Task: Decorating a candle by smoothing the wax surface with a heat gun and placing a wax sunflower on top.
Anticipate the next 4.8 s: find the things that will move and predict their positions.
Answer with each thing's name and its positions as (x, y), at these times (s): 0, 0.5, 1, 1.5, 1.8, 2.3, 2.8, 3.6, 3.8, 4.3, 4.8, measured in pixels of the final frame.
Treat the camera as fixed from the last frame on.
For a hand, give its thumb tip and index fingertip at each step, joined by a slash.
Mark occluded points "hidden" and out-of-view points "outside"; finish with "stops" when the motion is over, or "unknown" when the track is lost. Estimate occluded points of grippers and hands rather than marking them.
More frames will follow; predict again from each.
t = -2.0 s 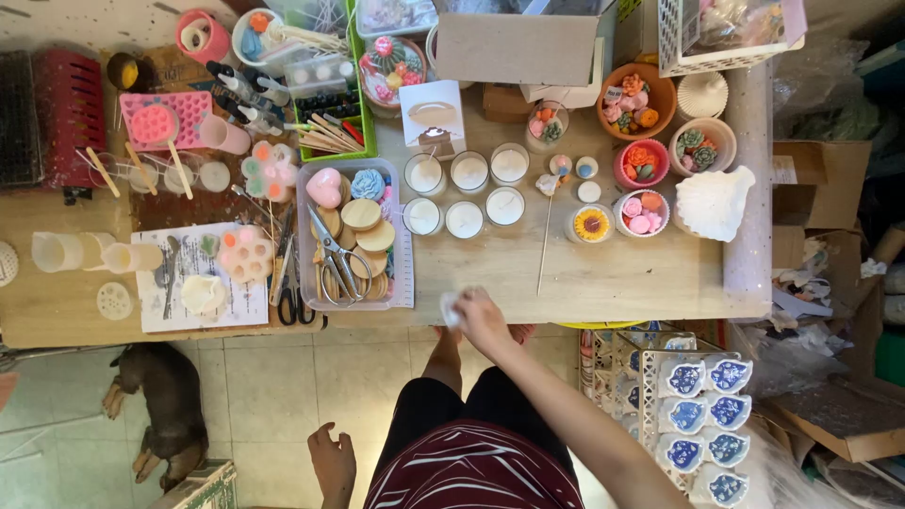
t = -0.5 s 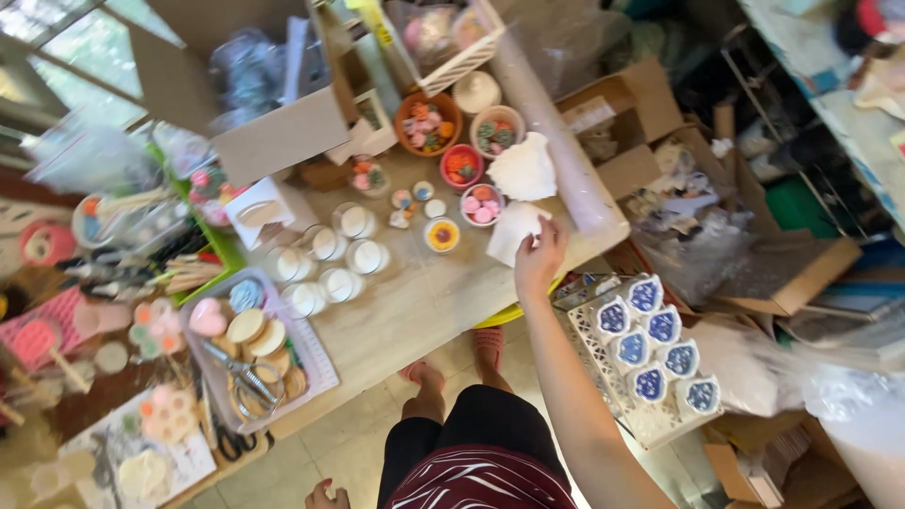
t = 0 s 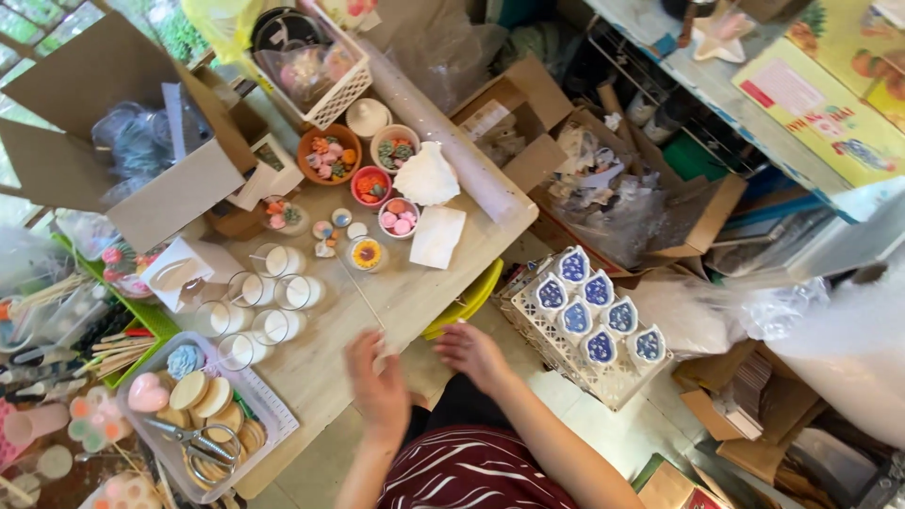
left hand: (391, 356)/(376, 335) (409, 303)/(452, 294) (189, 417)/(224, 356) (147, 464)/(205, 390) outside/(125, 490) outside outside outside outside outside outside
right hand: (461, 323)/(442, 329) (424, 385)/(398, 354) (549, 396)/(550, 389) (585, 486)/(621, 458) (520, 494)/(565, 477) outside outside outside outside outside (467, 456)/(490, 428)

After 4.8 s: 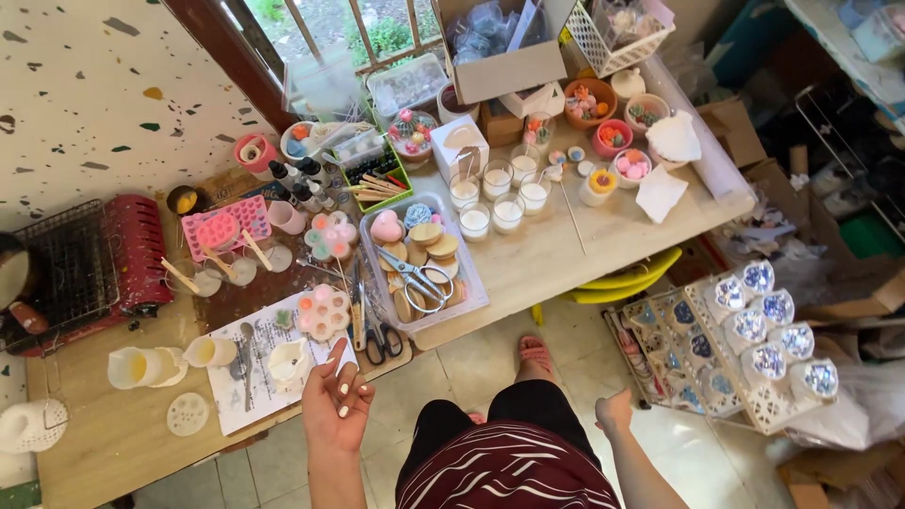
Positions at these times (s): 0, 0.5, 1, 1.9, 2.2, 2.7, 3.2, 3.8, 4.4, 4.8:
sunflower candle in a glass: (600, 185) (600, 185) (600, 185) (592, 190) (596, 187) (621, 162) (647, 172) (675, 165) (634, 158) (573, 164)
left hand: (332, 363)/(347, 339) (396, 295)/(407, 276) (352, 300)/(359, 281) (366, 295)/(371, 278) (437, 266)/(438, 257) (654, 174)/(617, 103) (682, 166)/(671, 82) (708, 174)/(673, 82) (704, 162)/(654, 121) (553, 165)/(595, 159)
right hand: (601, 403)/(627, 389) (632, 312)/(646, 302) (596, 224)/(610, 209) (592, 188)/(605, 178) (586, 200)/(598, 170) (664, 166)/(601, 174) (659, 169)/(610, 180) (698, 154)/(629, 164) (689, 156)/(634, 168) (646, 211)/(650, 208)

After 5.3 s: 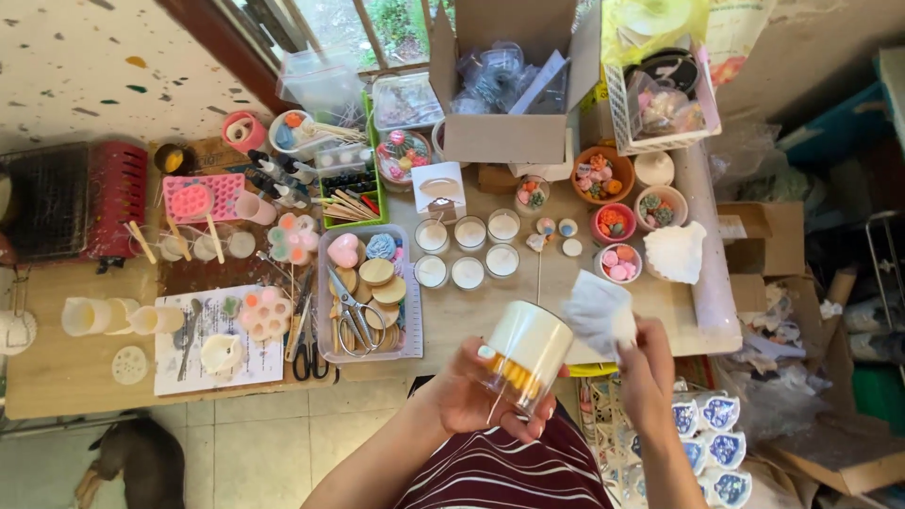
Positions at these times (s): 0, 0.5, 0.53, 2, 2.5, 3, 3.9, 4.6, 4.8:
white tissue: (600, 312) (547, 395) (543, 394) (622, 453) (493, 489) (505, 414) (557, 434) hidden hidden
sunflower candle in a glass: (523, 355) (549, 443) (549, 442) (455, 448) (486, 424) (503, 444) (511, 415) (569, 379) (603, 362)
left hand: (485, 347)/(562, 373) (529, 424)/(566, 456) (529, 428)/(566, 457) (413, 406)/(474, 427) (440, 411)/(504, 452) (502, 406)/(522, 462) (503, 425)/(524, 462) (520, 325)/(539, 468) (526, 373)/(523, 238)
right hand: (623, 343)/(620, 332) (582, 400)/(551, 367) (578, 398)/(547, 367) (649, 412)/(630, 397) (543, 476)/(533, 456) (541, 383)/(518, 354) (579, 415)/(596, 445) (559, 397)/(581, 320) (586, 444)/(607, 291)

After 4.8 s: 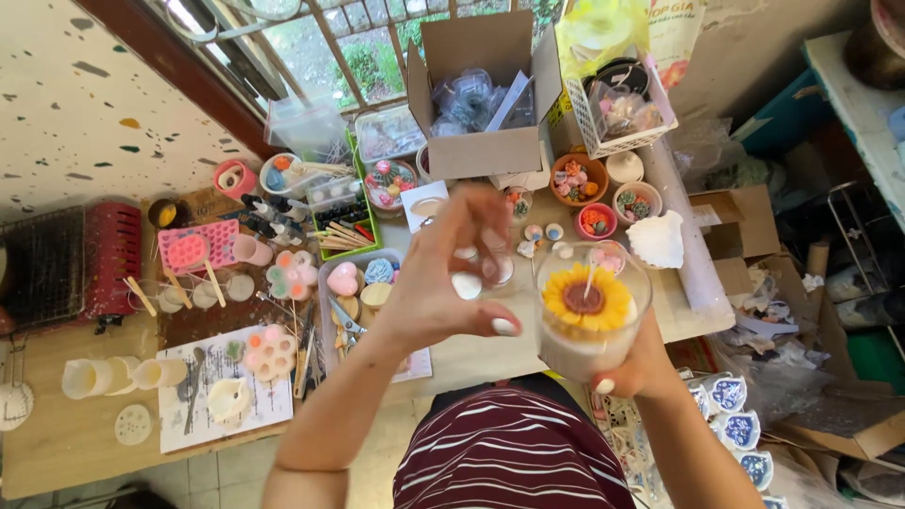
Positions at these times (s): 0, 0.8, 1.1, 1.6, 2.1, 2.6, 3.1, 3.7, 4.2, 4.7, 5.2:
white tissue: hidden (678, 317) (664, 313) (635, 296) (614, 419) (663, 349) (660, 342) (693, 308) (665, 350) (586, 367) (687, 295)
sunflower candle in a glass: (590, 312) (589, 219) (608, 227) (602, 253) (593, 260) (603, 274) (599, 280) (606, 302) (599, 304) (587, 292) (590, 317)
left hand: (523, 325)/(504, 214) (588, 138)/(629, 157) (593, 149)/(638, 163) (566, 189)/(601, 190) (552, 199)/(583, 200) (555, 204)/(600, 203) (548, 211)/(593, 199) (554, 247)/(576, 208) (564, 252)/(580, 211) (541, 232)/(566, 198) (554, 233)/(610, 232)
right hand: (585, 381)/(584, 256) (658, 330)/(691, 293) (659, 311)/(711, 295) (636, 303)/(649, 291) (626, 421)/(619, 415) (652, 364)/(675, 341) (641, 339)/(663, 328) (668, 309)/(686, 302) (653, 335)/(674, 332) (579, 350)/(587, 358) (674, 298)/(693, 291)

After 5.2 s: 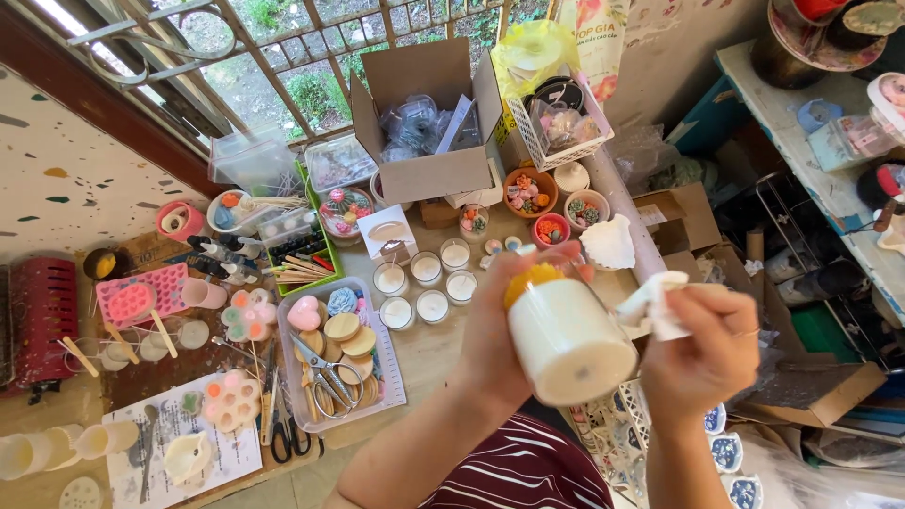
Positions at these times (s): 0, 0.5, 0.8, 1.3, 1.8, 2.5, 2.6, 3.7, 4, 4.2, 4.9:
white tissue: (653, 303) (631, 337) (635, 327) (650, 306) (635, 325) (614, 318) (616, 314) (523, 393) (551, 443) (580, 403) (594, 369)
sunflower candle in a glass: (567, 335) (556, 309) (553, 311) (537, 297) (547, 303) (537, 292) (536, 293) (542, 304) (531, 294) (549, 293) (570, 292)
left hand: (523, 257)/(575, 250) (494, 246)/(536, 231) (499, 250)/(542, 226) (497, 241)/(532, 242) (497, 243)/(535, 239) (492, 239)/(523, 238) (494, 238)/(524, 234) (538, 272)/(551, 284) (510, 237)/(549, 245) (524, 237)/(574, 244) (519, 231)/(559, 231)
right hand: (642, 307)/(659, 298) (599, 352)/(628, 323) (605, 336)/(628, 314) (633, 320)/(636, 324) (602, 326)/(608, 317) (578, 328)/(580, 319) (590, 321)/(591, 314) (558, 391)/(536, 373) (589, 450)/(575, 427) (604, 431)/(586, 386) (596, 375)/(609, 319)

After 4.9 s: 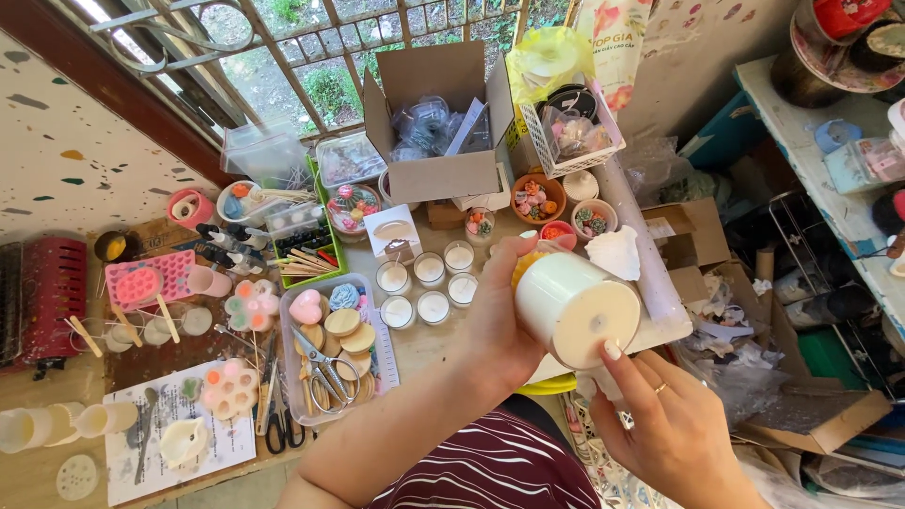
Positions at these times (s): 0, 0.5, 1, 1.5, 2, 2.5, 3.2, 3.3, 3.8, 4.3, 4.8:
white tissue: (594, 385) (604, 379) (619, 384) (600, 367) (612, 376) (616, 385) (593, 299) (581, 319) (560, 320) (538, 321) (537, 331)
sunflower candle in a glass: (574, 304) (570, 306) (558, 297) (559, 315) (560, 320) (566, 325) (459, 283) (417, 291) (447, 371) (434, 357) (434, 359)
plain white candle in a glass: (462, 288) (462, 288) (462, 288) (462, 288) (462, 288) (462, 288) (462, 288) (462, 288) (455, 291) (498, 255) (502, 261)
left hand: (526, 238)/(567, 241) (518, 238)/(544, 243) (510, 231)/(544, 229) (513, 245)/(551, 235) (521, 253)/(568, 247) (531, 251)/(590, 251) (416, 233)/(459, 216) (367, 253)/(393, 232) (469, 381)/(451, 343) (455, 368)/(441, 334) (452, 367)/(433, 334)
right hand: (595, 389)/(612, 335) (596, 380)/(621, 321) (600, 406)/(622, 358) (587, 368)/(601, 334) (601, 370)/(605, 352) (605, 381)/(614, 366) (594, 295)/(593, 287) (584, 309)/(577, 305) (465, 322)/(479, 280) (568, 255)/(523, 267) (580, 258)/(515, 277)

